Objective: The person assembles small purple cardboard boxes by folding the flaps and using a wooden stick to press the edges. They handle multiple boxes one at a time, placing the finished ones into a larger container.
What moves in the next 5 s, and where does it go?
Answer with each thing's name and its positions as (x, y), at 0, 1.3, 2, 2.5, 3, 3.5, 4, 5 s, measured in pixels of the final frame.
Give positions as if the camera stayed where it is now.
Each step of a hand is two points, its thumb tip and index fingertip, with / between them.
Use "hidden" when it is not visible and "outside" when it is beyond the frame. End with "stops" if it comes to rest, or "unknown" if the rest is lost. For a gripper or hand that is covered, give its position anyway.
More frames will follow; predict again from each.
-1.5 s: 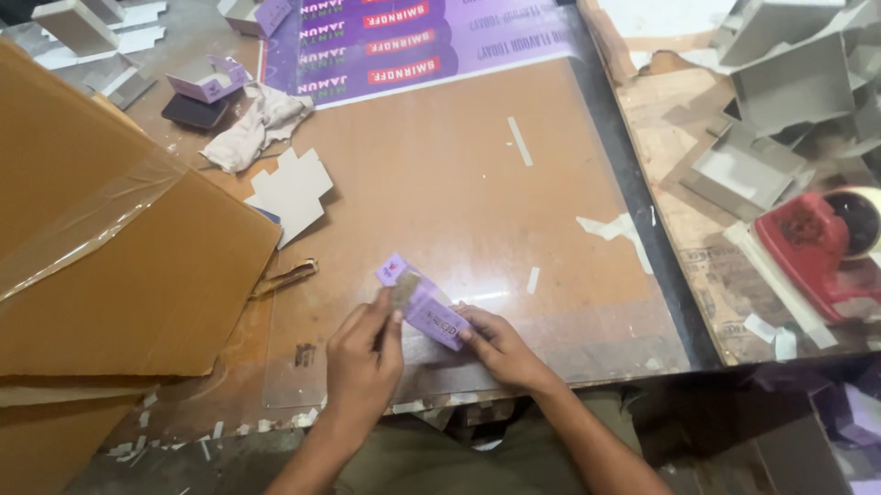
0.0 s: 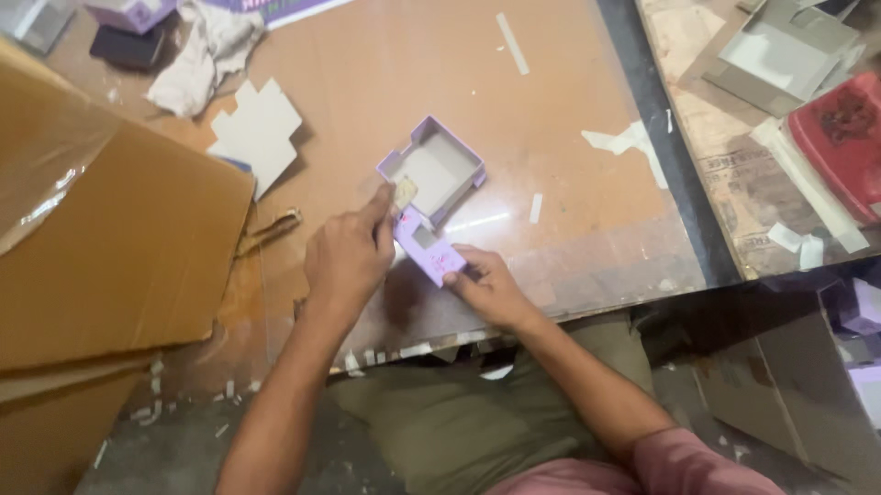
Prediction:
small purple cardboard box: (427, 250) (418, 224) (429, 236) (426, 260) (431, 237) (434, 240) (429, 259) (421, 261)
flat wooden stick: (401, 199) (444, 255) (430, 222) (402, 216) (452, 272) (398, 192) (386, 214) (401, 279)
left hand: (385, 215)/(387, 182) (424, 275)/(431, 242) (406, 246)/(422, 208) (376, 238)/(385, 209) (432, 288)/(445, 258) (384, 216)/(389, 186) (382, 232)/(374, 205) (396, 292)/(398, 258)
right hand: (444, 270)/(433, 253) (445, 270)/(437, 248) (450, 273)/(441, 256) (453, 292)/(440, 272) (453, 288)/(443, 278) (458, 284)/(444, 264) (451, 297)/(438, 277) (445, 316)/(432, 278)

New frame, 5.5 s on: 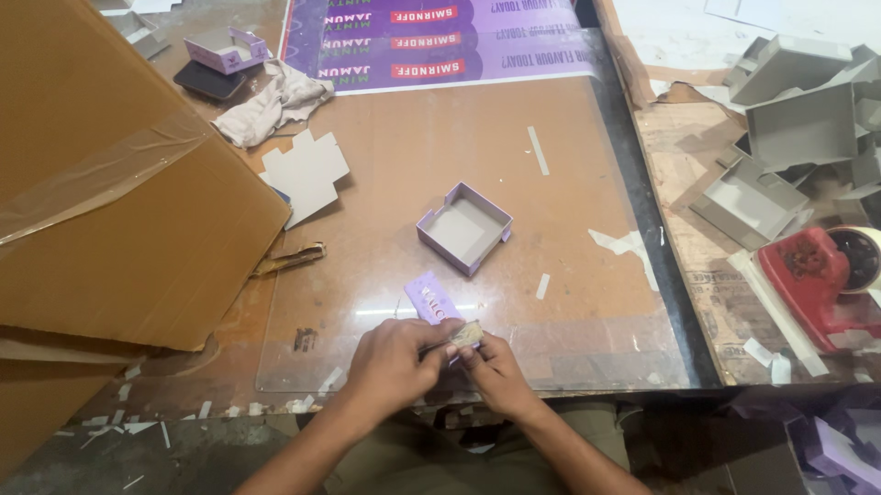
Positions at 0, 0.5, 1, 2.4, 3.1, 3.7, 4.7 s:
small purple cardboard box: (435, 308) (446, 318) (445, 293) (440, 275) (434, 297) (416, 330) (437, 338)
flat wooden stick: (463, 338) (445, 299) (479, 324) (455, 315) (417, 254) (394, 271) (411, 292)
left hand: (447, 349)/(460, 323) (430, 317)/(447, 288) (453, 338)/(473, 314) (440, 328)/(444, 305) (409, 272)/(409, 255) (381, 279)/(385, 271) (400, 316)/(402, 307)
right hand: (464, 350)/(447, 347) (469, 341)/(451, 340) (471, 330)/(457, 330) (449, 334)/(444, 308) (451, 335)/(442, 319) (447, 367)/(486, 276) (439, 391)/(473, 308)

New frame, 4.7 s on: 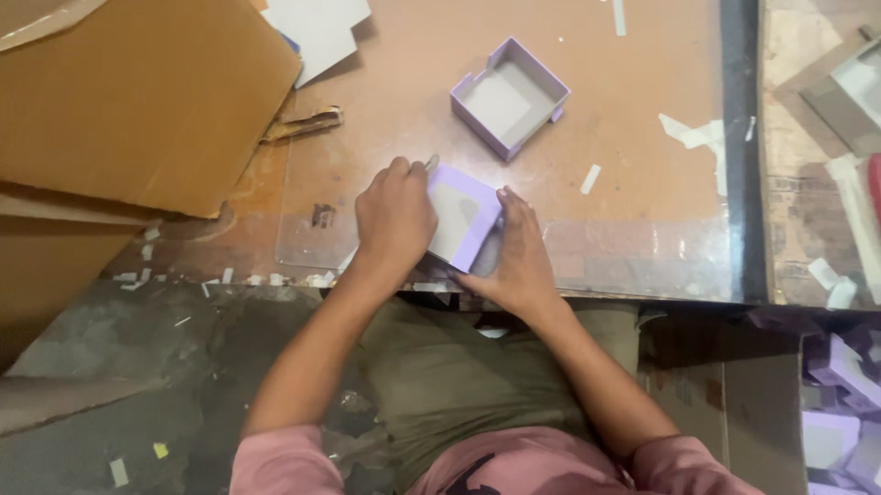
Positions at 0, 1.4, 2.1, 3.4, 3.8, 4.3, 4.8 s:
small purple cardboard box: (458, 220) (595, 252) (608, 224) (589, 227) (577, 245) (569, 231) (565, 233)
flat wooden stick: (431, 164) (447, 288) (515, 243) (528, 247) (515, 268) (506, 251) (501, 253)
left hand: (416, 191)/(419, 181) (434, 303)/(443, 283) (526, 227)/(529, 218) (542, 239)/(549, 239) (534, 238)/(544, 222) (526, 237)/(538, 233) (516, 232)/(532, 235)
right hand: (456, 276)/(505, 188) (610, 308)/(647, 256) (616, 281)/(646, 256) (646, 249)/(641, 247) (622, 247)/(627, 236) (617, 258)/(624, 249) (613, 257)/(617, 251)

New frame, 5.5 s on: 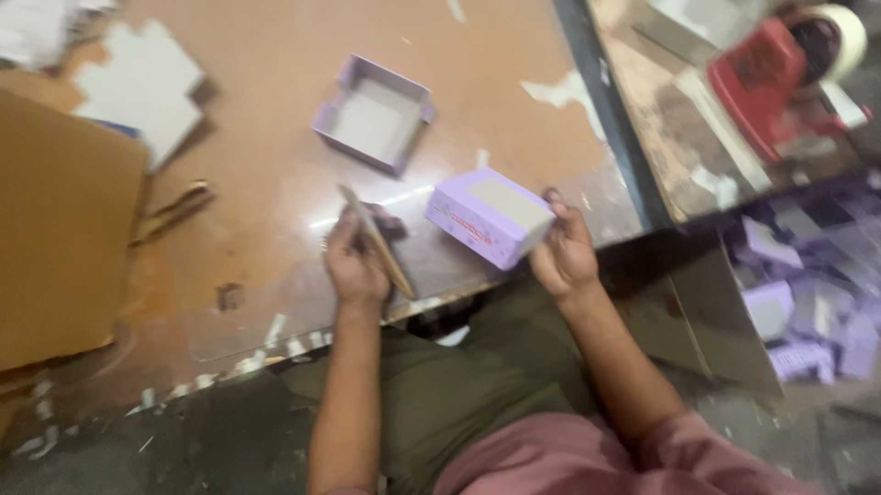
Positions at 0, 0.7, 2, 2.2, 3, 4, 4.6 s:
small purple cardboard box: (489, 217) (797, 279) hidden hidden hidden hidden hidden
small purple cardboard box: (374, 114) (374, 114) (368, 226) (373, 222) (360, 215) (343, 237) (328, 232)
flat wooden stick: (377, 242) (381, 233) (314, 188) (326, 187) (336, 203) (343, 231) (366, 251)
left hand: (351, 221)/(371, 219) (361, 208)/(367, 202) (306, 209)/(300, 168) (321, 220)/(319, 175) (339, 249)/(337, 184) (331, 246)/(340, 211) (346, 278)/(348, 243)
right hand: (559, 209)/(557, 203) (801, 308)/(826, 275) (409, 235)/(403, 238) (410, 237)/(403, 239) (403, 242)/(389, 239) (378, 272)/(364, 263) (373, 276)/(360, 257)

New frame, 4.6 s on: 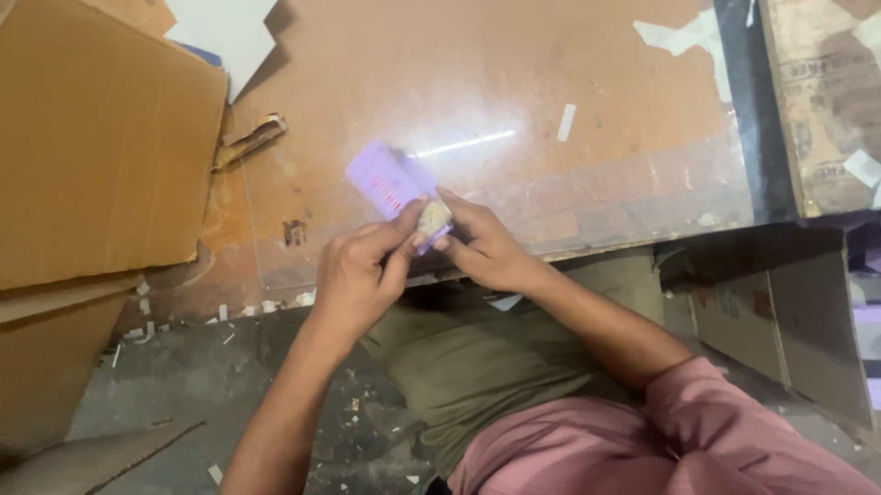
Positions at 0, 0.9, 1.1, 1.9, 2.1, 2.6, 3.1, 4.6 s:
small purple cardboard box: (396, 193) (417, 213) (419, 210) (441, 208) (437, 198) (439, 188) (456, 173) (456, 150)
flat wooden stick: (432, 220) (408, 223) (439, 246) (301, 153) stops
left hand: (407, 243)/(415, 206) (389, 238)/(388, 203) (412, 253)/(428, 214) (409, 194)/(411, 171) (406, 189)/(402, 169) (419, 222)/(405, 174) (441, 191)/(419, 144) (430, 109)/(423, 108)
right hand: (435, 244)/(425, 222) (433, 271)/(427, 247) (430, 272)/(428, 251) (480, 224)/(471, 213) (480, 211)/(468, 201) (480, 179)/(471, 177) (502, 172)/(483, 142) (499, 85)/(478, 91)

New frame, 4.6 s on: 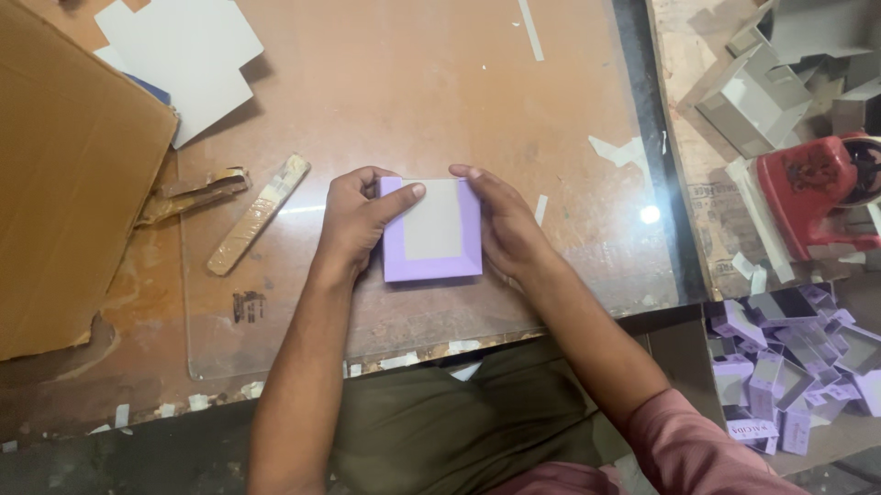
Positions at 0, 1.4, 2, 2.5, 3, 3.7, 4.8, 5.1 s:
small purple cardboard box: (431, 228) (427, 233) (432, 234) (431, 235) (431, 236) (353, 147) (384, 130) (398, 136)
left hand: (419, 190)/(405, 187) (411, 194)/(401, 193) (415, 196)/(403, 193) (415, 197)/(403, 192) (418, 196)/(406, 193) (293, 145)/(339, 130) (331, 172)/(373, 165) (361, 178)/(392, 185)
right hand: (478, 173)/(453, 174) (472, 173)/(448, 172) (466, 176)/(448, 174) (468, 176)/(449, 173) (456, 176)/(452, 180) (443, 201)/(417, 156) (454, 190)/(450, 161) (447, 188)/(462, 156)

